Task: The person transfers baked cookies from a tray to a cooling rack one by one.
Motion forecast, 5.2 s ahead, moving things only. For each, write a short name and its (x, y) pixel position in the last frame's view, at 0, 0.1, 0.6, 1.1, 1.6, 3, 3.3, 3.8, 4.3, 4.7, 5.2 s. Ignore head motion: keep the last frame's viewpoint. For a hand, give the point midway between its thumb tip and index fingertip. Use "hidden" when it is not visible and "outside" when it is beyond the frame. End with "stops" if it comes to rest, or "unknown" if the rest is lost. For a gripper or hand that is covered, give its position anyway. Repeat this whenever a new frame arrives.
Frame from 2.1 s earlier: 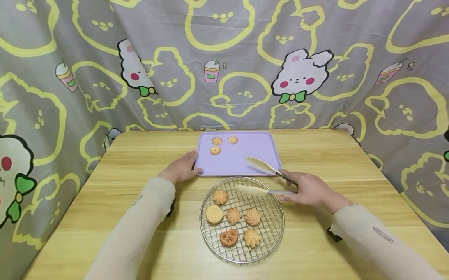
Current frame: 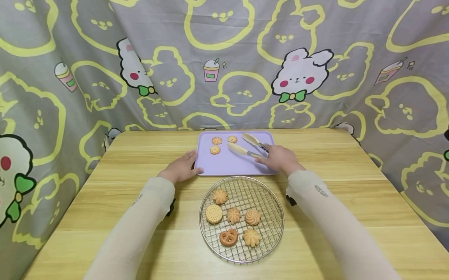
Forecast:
metal tongs with cream tips: (255, 150) (254, 149) (250, 148) (249, 147) (249, 147) (259, 154) (262, 159) (268, 167) (274, 176) (275, 186) (272, 192)
round swirl cookie with dark specks: (232, 139) (232, 139) (232, 139) (232, 139) (233, 139) (237, 145) (238, 150) (241, 157) (244, 166) (242, 178) (239, 186)
right hand: (260, 151) (260, 151) (255, 150) (253, 148) (253, 149) (266, 158) (270, 162) (277, 169) (283, 178) (283, 188) (282, 194)

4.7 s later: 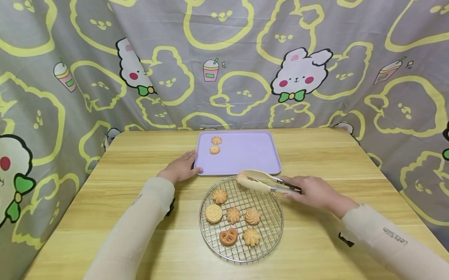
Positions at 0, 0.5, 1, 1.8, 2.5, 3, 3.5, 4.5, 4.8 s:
metal tongs with cream tips: (274, 185) (271, 191) (270, 195) (270, 196) (267, 191) (262, 182) (255, 170) (244, 158) (242, 156)
round swirl cookie with dark specks: (241, 177) (238, 186) (236, 194) (236, 198) stops
right hand: (283, 187) (281, 194) (279, 198) (278, 198) (274, 191) (269, 183) (263, 172) (251, 159) (248, 158)

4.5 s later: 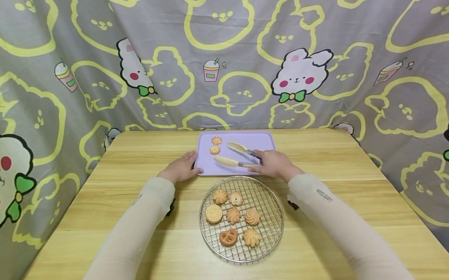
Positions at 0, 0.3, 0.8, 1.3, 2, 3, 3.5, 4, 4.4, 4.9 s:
metal tongs with cream tips: (244, 158) (242, 156) (237, 155) (234, 154) (234, 154) (246, 154) (257, 158) (266, 166) (273, 172) (280, 182)
round swirl cookie with dark specks: (215, 150) (215, 150) (215, 150) (215, 150) (215, 149) (223, 147) (232, 150) (239, 158) (242, 165) (248, 179)
right hand: (251, 160) (248, 158) (243, 157) (239, 156) (239, 155) (253, 157) (265, 161) (275, 168) (281, 175) (290, 186)

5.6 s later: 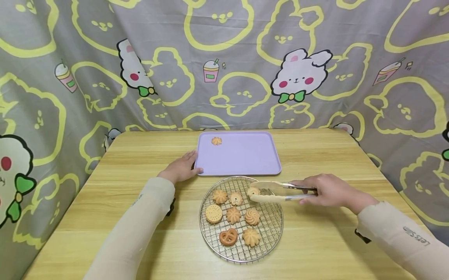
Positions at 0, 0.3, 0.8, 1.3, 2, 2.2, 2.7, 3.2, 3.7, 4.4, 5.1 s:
metal tongs with cream tips: (286, 192) (287, 193) (288, 195) (287, 192) (282, 185) (281, 183) (273, 175) (264, 165) (254, 158) (244, 151) (238, 149)
right hand: (297, 194) (297, 196) (298, 197) (298, 195) (291, 187) (288, 185) (278, 176) (269, 167) (261, 160) (251, 152) (243, 150)

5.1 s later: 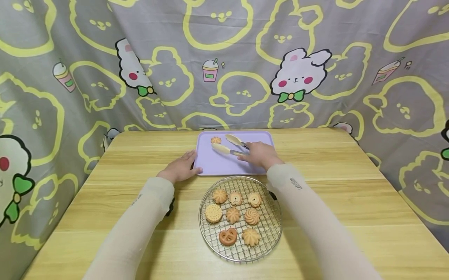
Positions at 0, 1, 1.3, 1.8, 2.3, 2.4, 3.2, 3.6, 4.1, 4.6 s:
metal tongs with cream tips: (238, 149) (233, 146) (232, 147) (232, 146) (233, 146) (236, 146) (247, 151) (257, 156) (267, 161) (273, 173)
golden flower-shaped cookie: (216, 140) (216, 140) (216, 140) (216, 140) (216, 140) (217, 140) (222, 144) (230, 149) (237, 155) (239, 167)
right hand: (242, 150) (236, 150) (235, 150) (236, 149) (238, 149) (239, 149) (254, 154) (265, 159) (276, 164) (280, 175)

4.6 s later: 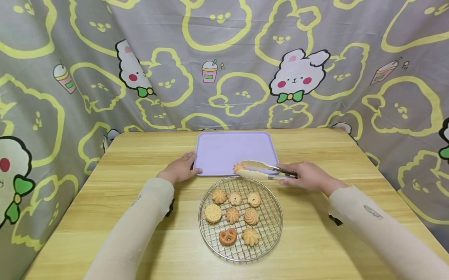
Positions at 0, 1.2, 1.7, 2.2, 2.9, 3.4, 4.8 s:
metal tongs with cream tips: (272, 173) (274, 181) (274, 180) (273, 177) (270, 173) (272, 164) (289, 146)
golden flower-shaped cookie: (239, 167) (240, 183) stops
right hand: (280, 175) (283, 183) (282, 182) (279, 180) (277, 175) (278, 166) (291, 152)

